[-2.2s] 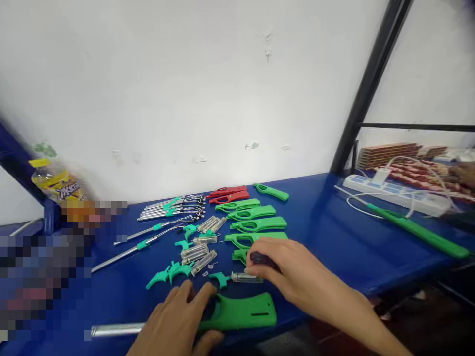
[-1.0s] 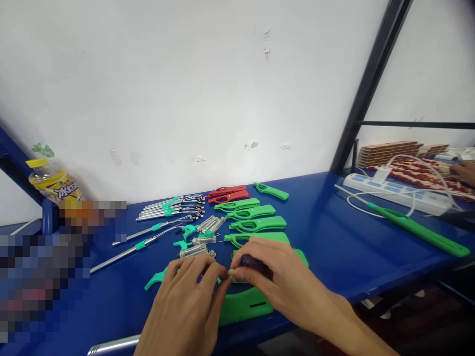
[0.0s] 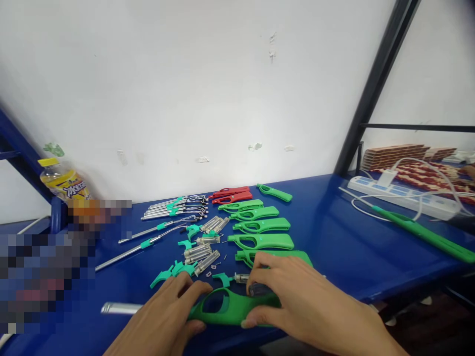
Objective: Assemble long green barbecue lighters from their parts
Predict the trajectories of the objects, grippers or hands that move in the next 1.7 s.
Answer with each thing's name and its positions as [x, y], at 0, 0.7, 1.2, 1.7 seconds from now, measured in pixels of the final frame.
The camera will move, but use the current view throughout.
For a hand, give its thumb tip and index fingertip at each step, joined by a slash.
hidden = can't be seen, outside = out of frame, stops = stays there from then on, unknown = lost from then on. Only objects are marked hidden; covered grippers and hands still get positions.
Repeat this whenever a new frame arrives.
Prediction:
dark-handled screwdriver: [258, 290] [317, 252] [321, 257] [321, 261]
green lighter body shell: [236, 308] [267, 258] [260, 262] [252, 270]
metal lighter barrel with wires: [125, 309] [122, 297] [105, 309] hidden
teal lighter trigger: hidden [247, 258] [243, 262] [242, 270]
left hand: [185, 310]/[212, 293] [203, 292]/[223, 264] [200, 280]/[228, 261] [197, 294]/[227, 272]
right hand: [244, 329]/[247, 297] [276, 261]/[273, 243] [273, 264]/[268, 245] [273, 267]/[263, 254]

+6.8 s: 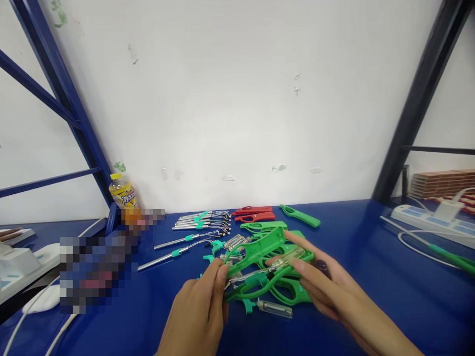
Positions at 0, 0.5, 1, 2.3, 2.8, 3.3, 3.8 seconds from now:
dark-handled screwdriver: [321, 268] [309, 272] [308, 275] [344, 303] [328, 304] [336, 292] [323, 260]
green lighter body shell: [272, 276] [266, 278] [266, 281] [287, 317] [283, 320] [284, 302] [277, 283]
green lighter casing half: [256, 251] [246, 255] [251, 260] [280, 333] stops
metal lighter barrel with wires: [236, 283] [235, 282] [238, 286] hidden hidden [251, 316] [240, 293]
clear fuel tank: [284, 260] [277, 264] [279, 264] [296, 287] [288, 296] [292, 277] [290, 259]
teal lighter trigger: [258, 282] [252, 285] [252, 289] [271, 328] [269, 319] [266, 311] [267, 282]
left hand: [224, 271]/[231, 293] [224, 268]/[229, 298] [229, 270]/[232, 304] unknown
right hand: [290, 252]/[286, 236] [279, 255]/[275, 258] [278, 257]/[275, 260] [290, 287]/[288, 284] [283, 288]/[286, 295] [290, 272]/[290, 276] [295, 242]/[292, 254]

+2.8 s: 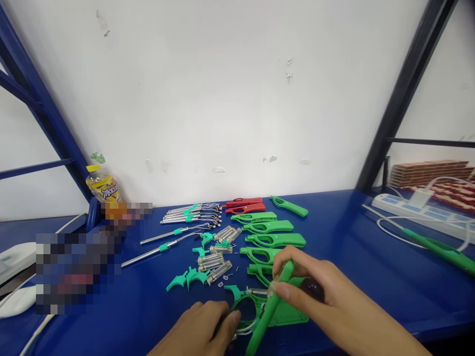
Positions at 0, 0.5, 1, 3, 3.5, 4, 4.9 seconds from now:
dark-handled screwdriver: [312, 290] [321, 278] [309, 249] [324, 240] [322, 312] [319, 301] [314, 298]
green lighter body shell: [269, 309] [271, 291] [264, 273] [280, 238] [270, 298] [274, 292] [270, 285]
metal lighter barrel with wires: hidden [238, 307] [226, 286] [108, 295] [140, 273] stops
clear fuel tank: [275, 285] [279, 267] [277, 249] [289, 228] [262, 286] [263, 279] [259, 268]
teal lighter trigger: [256, 308] [254, 301] [255, 272] [264, 300] stops
right hand: [270, 277]/[274, 284] [278, 262]/[277, 265] [283, 232]/[280, 244] [297, 223]/[293, 224] [287, 296]/[270, 296] [289, 292]/[277, 286] [273, 286]/[268, 274]

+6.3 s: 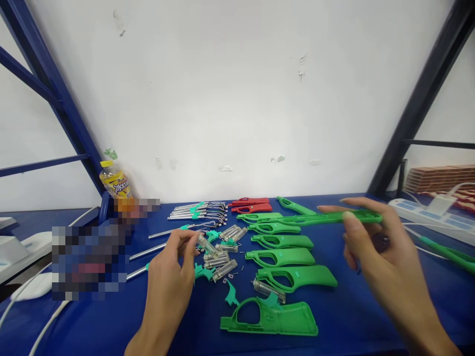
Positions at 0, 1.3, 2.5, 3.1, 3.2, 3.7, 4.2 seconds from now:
dark-handled screwdriver: [379, 242] [375, 244] [373, 249] [366, 250] [367, 250] [359, 252] [341, 254]
green lighter body shell: [330, 218] [315, 223] [314, 229] [308, 233] [309, 233] [300, 246] [283, 251]
metal lighter barrel with wires: [142, 270] [134, 275] [155, 263] stops
clear fuel tank: [206, 244] [183, 255] [182, 265] stops
teal lighter trigger: [270, 300] [270, 300] [270, 300] [271, 294] [271, 290] [240, 278] hidden
left hand: [198, 235]/[198, 239] [196, 246]/[199, 251] [231, 273]/[242, 269] [264, 300]/[270, 302] [261, 295]/[268, 295] [229, 272]/[237, 271] [235, 278]/[249, 259]
right hand: [339, 216]/[342, 205] [332, 219]/[336, 210] [331, 223]/[333, 222] [323, 224]/[325, 224] [325, 224]/[327, 224] [319, 229]/[321, 241] [307, 232]/[304, 239]

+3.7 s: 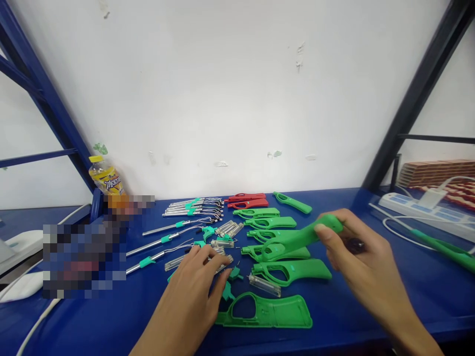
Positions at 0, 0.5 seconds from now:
dark-handled screwdriver: [354, 245] [336, 248]
green lighter body shell: [295, 240] [279, 246]
left hand: [224, 268]/[233, 267] [230, 274]/[244, 255]
right hand: [314, 223]/[317, 236] [302, 227]/[300, 233]

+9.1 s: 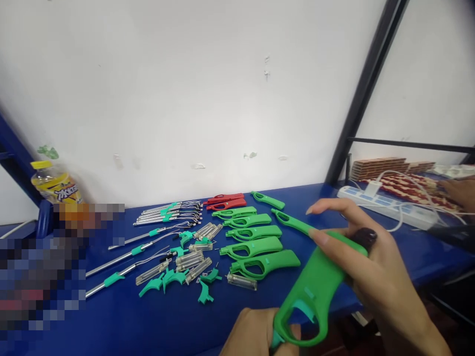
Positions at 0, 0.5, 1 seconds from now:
dark-handled screwdriver: [363, 238] [372, 236] [329, 232]
long green barbecue lighter: [318, 282] [347, 301] [277, 258]
right hand: [308, 229]/[308, 216] [322, 237]/[326, 236] [290, 220]/[280, 224]

